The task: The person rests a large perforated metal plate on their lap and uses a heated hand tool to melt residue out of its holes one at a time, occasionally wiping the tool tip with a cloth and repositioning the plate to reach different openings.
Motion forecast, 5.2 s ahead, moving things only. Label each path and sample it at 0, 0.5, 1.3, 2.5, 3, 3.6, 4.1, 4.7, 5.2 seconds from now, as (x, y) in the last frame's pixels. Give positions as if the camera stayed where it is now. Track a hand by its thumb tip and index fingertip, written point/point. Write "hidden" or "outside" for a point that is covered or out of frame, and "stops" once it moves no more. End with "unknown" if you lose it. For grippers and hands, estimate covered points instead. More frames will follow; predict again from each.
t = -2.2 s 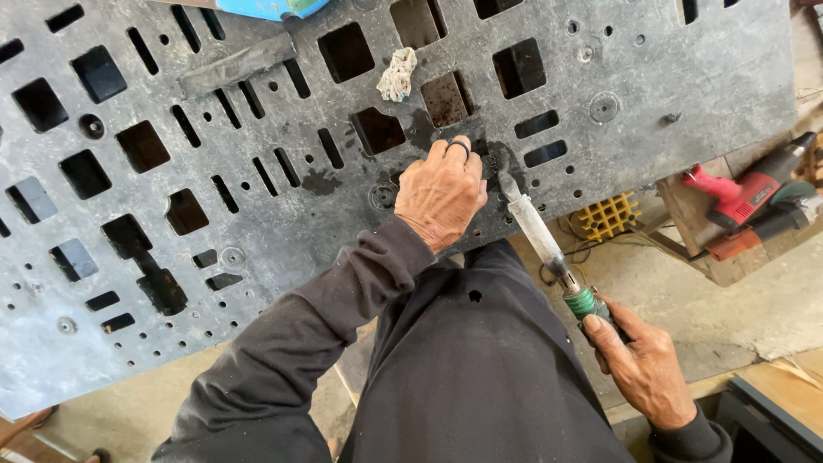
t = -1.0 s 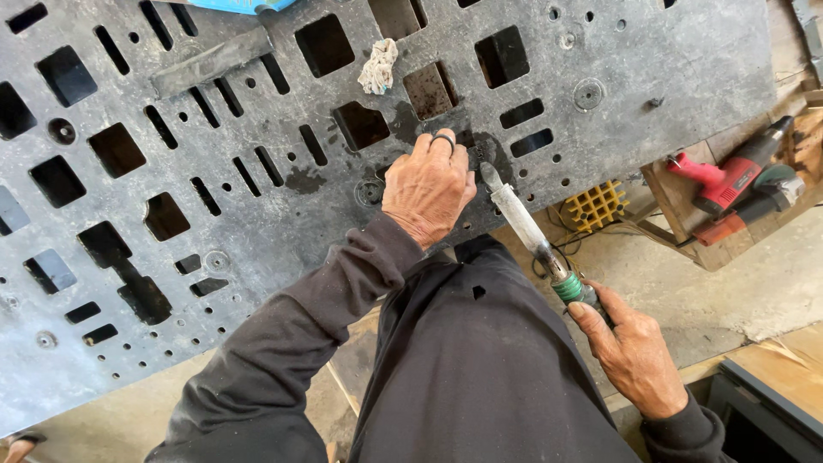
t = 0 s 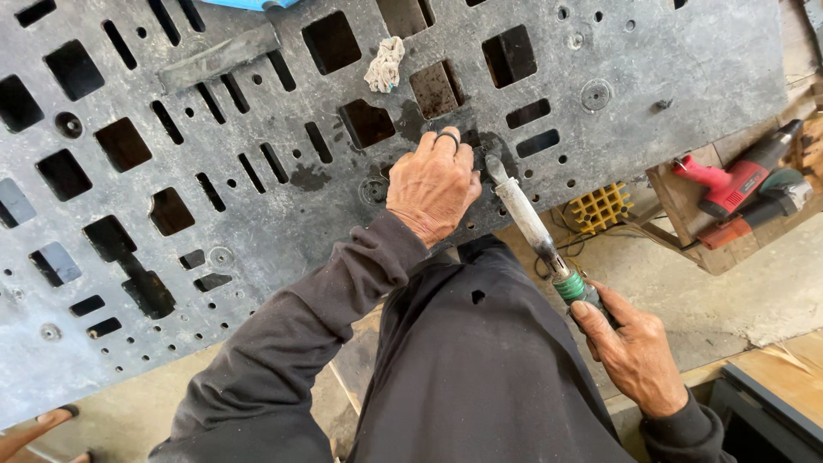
soldering iron with green handle: (553, 260) (554, 258) (552, 258) (555, 257) (555, 253) (554, 252) (550, 252) (572, 282) (553, 281)
left hand: (475, 176)/(459, 160) (475, 176)/(460, 162) (477, 177)/(464, 155) (479, 177)/(464, 160) (478, 177)/(464, 156) (478, 177)/(464, 159) (429, 168)/(422, 138) (465, 144)/(460, 147) (465, 159)/(461, 166)
right hand: (579, 308)/(581, 284) (580, 305)/(580, 284) (577, 306)/(580, 287) (581, 303)/(576, 298) (579, 299)/(577, 306) (578, 297)/(576, 305) (579, 298)/(575, 309) (594, 332)/(592, 316) (583, 343)/(597, 309)

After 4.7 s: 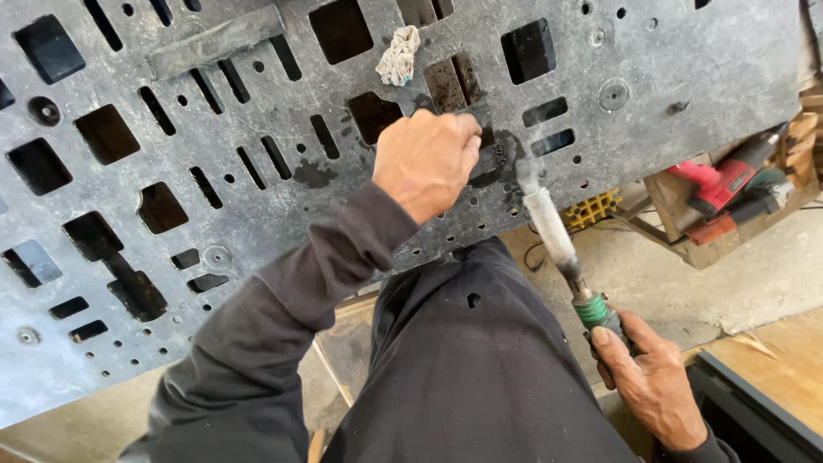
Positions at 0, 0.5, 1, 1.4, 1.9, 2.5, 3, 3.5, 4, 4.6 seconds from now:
soldering iron with green handle: (575, 280) (558, 281) (620, 280) (591, 281) (570, 280) (561, 268) (553, 263) (555, 262) (562, 270) (582, 240)
left hand: (477, 141)/(470, 144) (474, 156)/(468, 162) (473, 166)/(459, 164) (481, 182)/(464, 153) (486, 180)/(470, 153) (484, 179)/(479, 152) stops
right hand: (597, 331)/(592, 314) (588, 343)/(601, 308) (647, 348)/(642, 309) (578, 340)/(576, 313) (563, 349)/(599, 308) (565, 350)/(599, 286) (556, 341)/(592, 273) (557, 336)/(591, 268) (570, 346)/(600, 281) (601, 318)/(625, 249)

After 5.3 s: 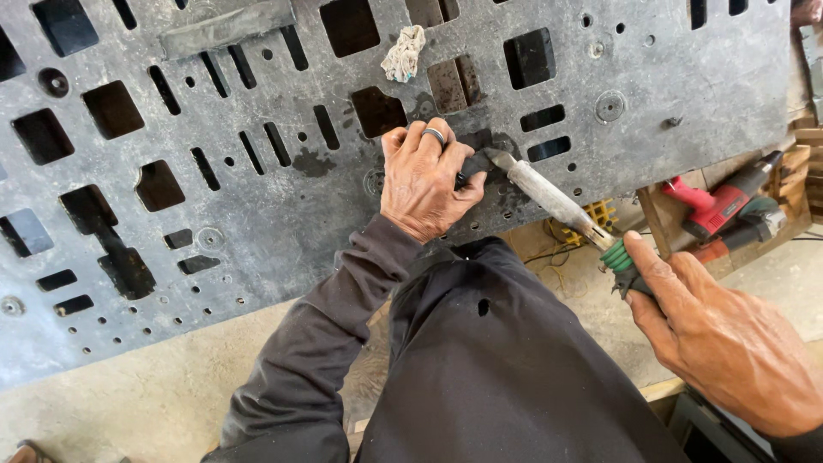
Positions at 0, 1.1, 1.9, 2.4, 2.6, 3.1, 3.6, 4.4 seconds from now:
soldering iron with green handle: (594, 233) (575, 252) (587, 274) (597, 297) (557, 283) (533, 287) (509, 290) (500, 279)
crumpled white cloth: (404, 54) (406, 39) (518, 123) (410, 128) (404, 138) (423, 144) stops
small dark plastic piece: (473, 165) hidden hidden hidden hidden (402, 178) (393, 179) (394, 183)
left hand: (481, 179)/(467, 156) (403, 67)/(414, 42) (498, 142)/(514, 122) (405, 147)/(411, 127) (396, 162)/(401, 125) (418, 170)/(424, 126) (417, 179)/(415, 119) (425, 175)/(427, 131)
right hand: (636, 308)/(638, 234) (590, 325)/(607, 260) (587, 345)/(605, 301) (600, 374)/(579, 314) (564, 354)/(563, 303) (540, 350)/(547, 320) (522, 338)/(524, 313) (513, 324)/(509, 310)

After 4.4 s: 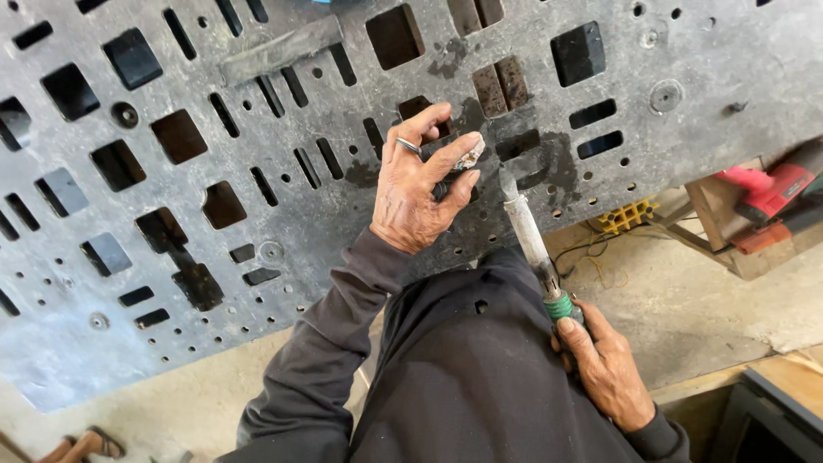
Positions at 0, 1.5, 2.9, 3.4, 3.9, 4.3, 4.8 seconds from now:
soldering iron with green handle: (547, 277) (518, 285) (548, 282) (572, 259) (582, 246) (604, 246) (592, 244)
small dark plastic piece: (442, 189) (496, 99) hidden hidden hidden hidden hidden
left hand: (472, 178)/(475, 136) (516, 117)/(519, 92) (507, 157)/(496, 156) (502, 143)/(494, 150) (510, 134)/(507, 132) (516, 131)/(512, 132) (517, 129)/(512, 133)
right hand: (564, 322)/(557, 307) (531, 330)/(519, 331) (570, 321)/(559, 320) (601, 294)/(599, 304) (615, 281)/(617, 290) (636, 277)/(631, 290) (626, 277)/(625, 289)

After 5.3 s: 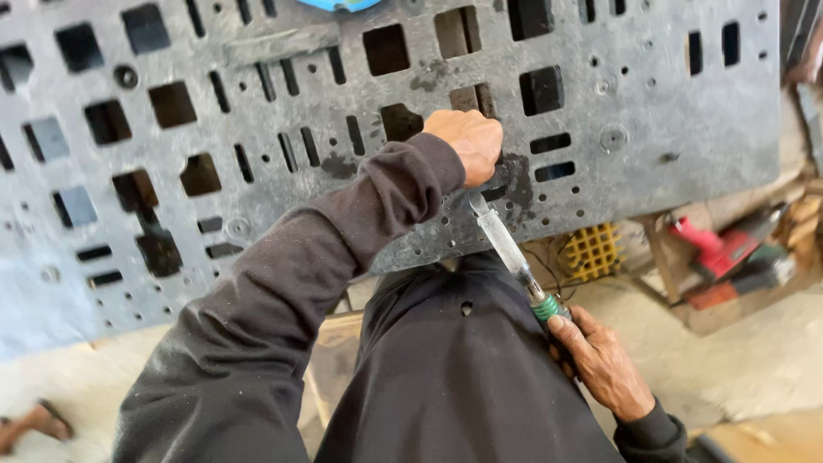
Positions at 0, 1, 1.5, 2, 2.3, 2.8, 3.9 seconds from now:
soldering iron with green handle: (531, 284) (470, 311) (472, 322) (467, 316) (473, 314) (488, 308) (512, 376)
left hand: (481, 157)/(474, 161) (468, 188)/(465, 174) (470, 178)/(463, 171) (474, 180)/(460, 174) (476, 182)/(467, 177) (478, 178)/(483, 176) (464, 150)/(473, 143)
right hand: (554, 319)/(551, 335) (474, 347)/(467, 342) (475, 364)/(464, 359) (473, 354)/(463, 354) (481, 350)/(472, 353) (493, 333)/(494, 330) (464, 410)/(494, 386)

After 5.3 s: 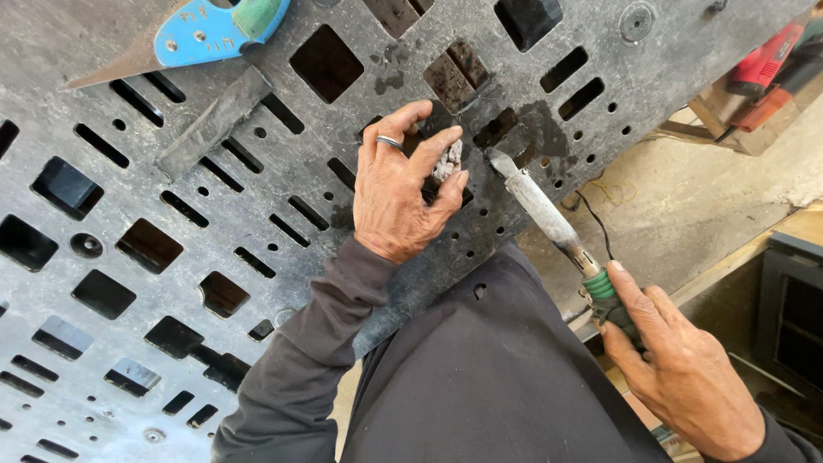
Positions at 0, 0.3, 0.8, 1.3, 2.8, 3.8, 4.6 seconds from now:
soldering iron with green handle: (580, 257) (576, 274) (555, 272) (557, 270) (556, 267) (618, 263) (613, 247)
crumpled white cloth: (447, 159) (458, 161) (481, 165) stops
left hand: (459, 179)/(455, 132) (468, 136)/(469, 128) (489, 132)/(463, 150) (497, 130)/(463, 149) (492, 131)/(464, 143) (481, 138)/(475, 138) (483, 137)/(487, 138)
right hand: (605, 340)/(618, 261) (598, 352)/(608, 276) (569, 350)/(584, 271) (580, 350)/(592, 275) (582, 350)/(592, 278) (664, 332)/(668, 267) (667, 314)/(661, 250)

